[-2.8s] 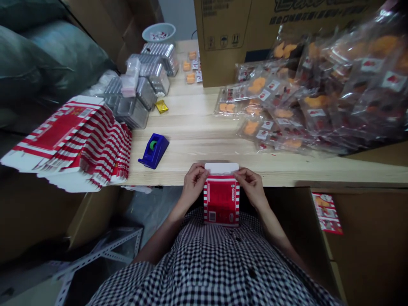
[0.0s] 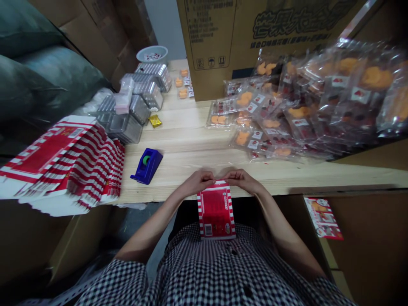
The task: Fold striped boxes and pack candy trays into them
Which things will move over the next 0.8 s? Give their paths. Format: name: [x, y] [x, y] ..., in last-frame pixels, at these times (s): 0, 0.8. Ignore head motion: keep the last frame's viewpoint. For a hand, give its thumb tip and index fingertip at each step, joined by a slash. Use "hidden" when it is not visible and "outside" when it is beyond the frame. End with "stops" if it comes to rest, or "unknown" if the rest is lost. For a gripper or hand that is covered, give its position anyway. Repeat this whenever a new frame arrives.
left hand: [218, 182]/[215, 186] [206, 188]/[213, 186]

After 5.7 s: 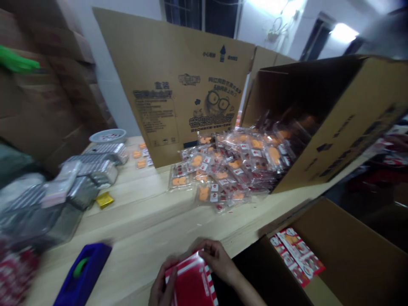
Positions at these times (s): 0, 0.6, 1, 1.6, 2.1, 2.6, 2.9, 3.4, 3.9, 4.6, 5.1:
red and white striped candy box: [191, 283] outside outside [159, 251] [162, 243] [163, 250] [163, 255] [161, 258] [160, 257] [162, 247] [165, 239]
right hand: [197, 250]/[194, 251] [193, 260]/[191, 252] [194, 274]/[193, 276] [181, 250]/[169, 249] [178, 245]/[173, 242] unknown

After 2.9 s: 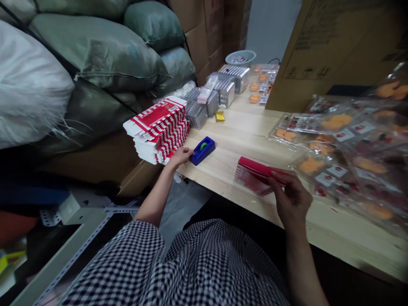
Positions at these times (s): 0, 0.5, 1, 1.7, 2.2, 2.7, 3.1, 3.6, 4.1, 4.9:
red and white striped candy box: [256, 175] [253, 175] [254, 174] [259, 169] [266, 166] [327, 194] [347, 237] outside outside [376, 281]
left hand: [196, 152]/[194, 156] [190, 152]/[189, 155] [191, 160]/[191, 161] [259, 166]/[242, 152] [246, 191]/[258, 186] [268, 206]/[278, 193] [306, 202]/[302, 176] [327, 219]/[320, 201] [315, 218]/[306, 206] [344, 241]/[337, 225]
right hand: [271, 179]/[272, 175] [269, 179]/[272, 174] [270, 178]/[261, 169] [269, 177]/[260, 165] [312, 204]/[321, 185] [343, 237]/[350, 233] outside/[403, 292] unknown

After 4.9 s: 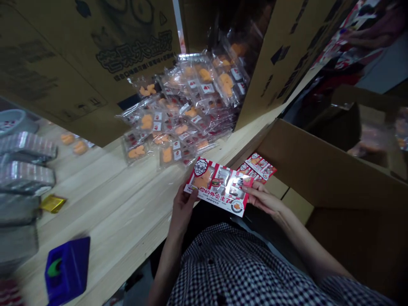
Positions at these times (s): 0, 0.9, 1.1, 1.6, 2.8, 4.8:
red and white striped candy box: [219, 186] [205, 191] [203, 191] [190, 198] [224, 188] [305, 187]
left hand: [197, 190]/[195, 180] [180, 196]/[177, 183] [179, 196]/[176, 183] [163, 202]/[162, 191] [201, 190]/[198, 178] [172, 196]/[165, 189]
right hand: [243, 188]/[238, 182] [229, 193]/[225, 187] [228, 193]/[225, 187] [212, 196]/[210, 191] [254, 196]/[249, 183] [327, 188]/[328, 187]

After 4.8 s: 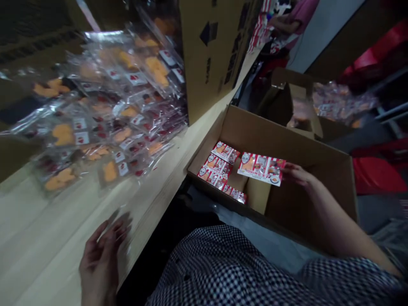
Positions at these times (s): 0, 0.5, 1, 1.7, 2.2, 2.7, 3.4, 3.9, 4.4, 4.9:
red and white striped candy box: [261, 167] [263, 171] [264, 174] [140, 213] [71, 261] [69, 291] [81, 305] [111, 279] [120, 271] [123, 251]
left hand: [116, 231]/[107, 224] [139, 217]/[134, 214] [140, 217]/[135, 214] [103, 239]/[109, 221] outside/[29, 292] [63, 287]/[87, 269] outside/[15, 305] [65, 285]/[82, 275] [68, 276]/[76, 268] [87, 275]/[88, 260]

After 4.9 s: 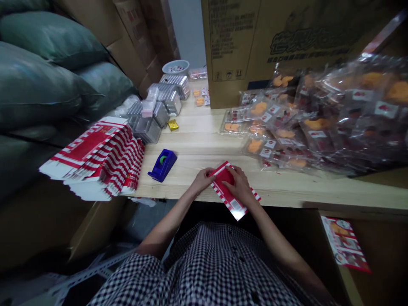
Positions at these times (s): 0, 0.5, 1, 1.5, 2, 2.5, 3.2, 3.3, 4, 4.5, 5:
left hand: [218, 178]/[220, 173] [220, 173]/[220, 171] [218, 175]/[220, 170] [217, 167]/[217, 169] unknown

